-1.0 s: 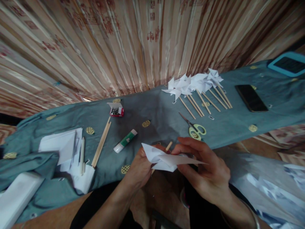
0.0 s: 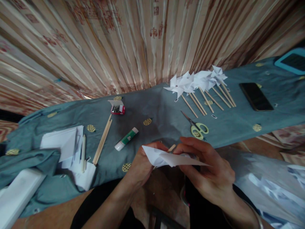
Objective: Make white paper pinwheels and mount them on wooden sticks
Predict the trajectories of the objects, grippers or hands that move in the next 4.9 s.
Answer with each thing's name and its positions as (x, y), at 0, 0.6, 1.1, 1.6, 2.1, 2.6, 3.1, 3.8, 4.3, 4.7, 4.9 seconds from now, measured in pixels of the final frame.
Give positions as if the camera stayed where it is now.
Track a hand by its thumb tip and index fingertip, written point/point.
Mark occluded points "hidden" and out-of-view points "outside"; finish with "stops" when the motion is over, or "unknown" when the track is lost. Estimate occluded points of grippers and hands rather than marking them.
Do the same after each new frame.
white paper pinwheel: (167, 158) (167, 159) (167, 156) (166, 151) (164, 162) (166, 165) stops
wooden stick: (155, 168) (155, 168) (154, 168) (151, 172) (149, 173) (152, 176) stops
left hand: (171, 153)/(167, 155) (171, 154)/(169, 156) (173, 157)/(167, 158) (169, 155)/(167, 153) (168, 159)/(163, 157) (171, 161)/(165, 165) stops
right hand: (181, 159)/(182, 140) (182, 158)/(182, 140) (179, 155)/(181, 139) (173, 149)/(175, 137) (177, 164)/(178, 147) (184, 165)/(183, 150) (185, 164)/(185, 148) (186, 165)/(184, 149) (185, 164)/(185, 150) (185, 165)/(183, 151) (184, 166)/(183, 152)

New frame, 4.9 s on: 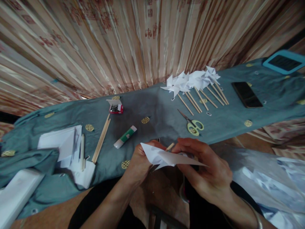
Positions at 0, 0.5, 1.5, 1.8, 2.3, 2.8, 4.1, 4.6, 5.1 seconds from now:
white paper pinwheel: (163, 156) (166, 155) (167, 145) (162, 150) (145, 160) (145, 167) (148, 159) (149, 155) (152, 151)
wooden stick: (152, 168) (153, 167) (150, 174) (147, 178) (139, 195) (142, 204) (147, 198) (150, 194) (153, 191)
left hand: (169, 154)/(164, 158) (172, 155)/(164, 157) (169, 154)/(164, 151) (163, 159)/(158, 154) (147, 170)/(144, 164) (148, 177)/(146, 170) (150, 185)/(152, 174) (152, 179)/(154, 170) (155, 177)/(154, 168)
right hand: (180, 157)/(178, 144) (182, 156)/(181, 142) (170, 146)/(171, 138) (163, 152)/(163, 142) (146, 165)/(148, 152) (146, 173)/(147, 156) (150, 161)/(149, 148) (151, 155)/(149, 145) (153, 152)/(150, 143)

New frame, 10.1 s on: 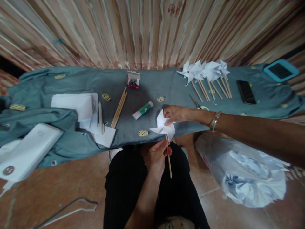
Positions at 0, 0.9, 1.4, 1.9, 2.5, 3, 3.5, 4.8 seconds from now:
white paper pinwheel: (163, 126) (164, 125) (167, 128) (179, 98) (184, 77) (185, 76) (182, 78) (190, 87)
wooden stick: (168, 152) (168, 154) (166, 159) (177, 138) (177, 110) (178, 107) (176, 108) (180, 115)
left hand: (171, 141)/(170, 140) (172, 144)/(169, 140) (172, 148)/(168, 143) (182, 123)/(178, 120) (183, 100)/(177, 97) (183, 103)/(177, 101) (181, 109)/(176, 106) (186, 115)/(180, 113)
right hand: (166, 126)/(163, 121) (164, 128)/(165, 121) (169, 123)/(169, 119) (191, 117)/(183, 116) (176, 120)/(173, 122) (175, 116)/(171, 119) (181, 114)/(175, 118) (199, 98)/(194, 101)

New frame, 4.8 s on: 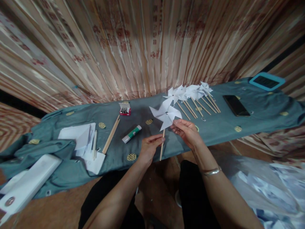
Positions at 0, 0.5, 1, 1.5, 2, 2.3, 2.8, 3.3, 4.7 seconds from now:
right hand: (173, 122)/(173, 124) (185, 121)/(184, 125) (191, 113)/(187, 109) (189, 116)/(183, 116) (184, 118)/(179, 118) (183, 119)/(178, 118) (179, 120)/(178, 120) (177, 121)/(177, 122) (185, 115)/(186, 115)

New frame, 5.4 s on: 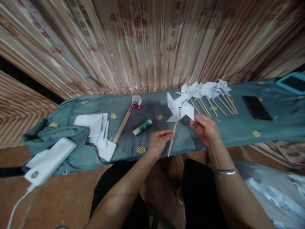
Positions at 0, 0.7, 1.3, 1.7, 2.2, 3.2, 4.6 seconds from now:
white paper pinwheel: (180, 107) (181, 106) (181, 106) (181, 106) (181, 106) (179, 105) (191, 115)
wooden stick: (173, 134) (175, 132) (176, 132) (175, 132) (176, 133) (173, 131) (178, 138)
left hand: (177, 134)/(175, 132) (178, 133)/(176, 130) (179, 133)/(177, 130) (179, 132)/(177, 129) (180, 133)/(177, 130) (177, 132)/(174, 129) (182, 140)/(179, 136)
right hand: (194, 116)/(195, 116) (192, 118)/(190, 119) (192, 119)/(191, 120) (189, 121)/(188, 122) (185, 122)/(185, 124) (198, 117)/(196, 118) (204, 113)/(206, 112)

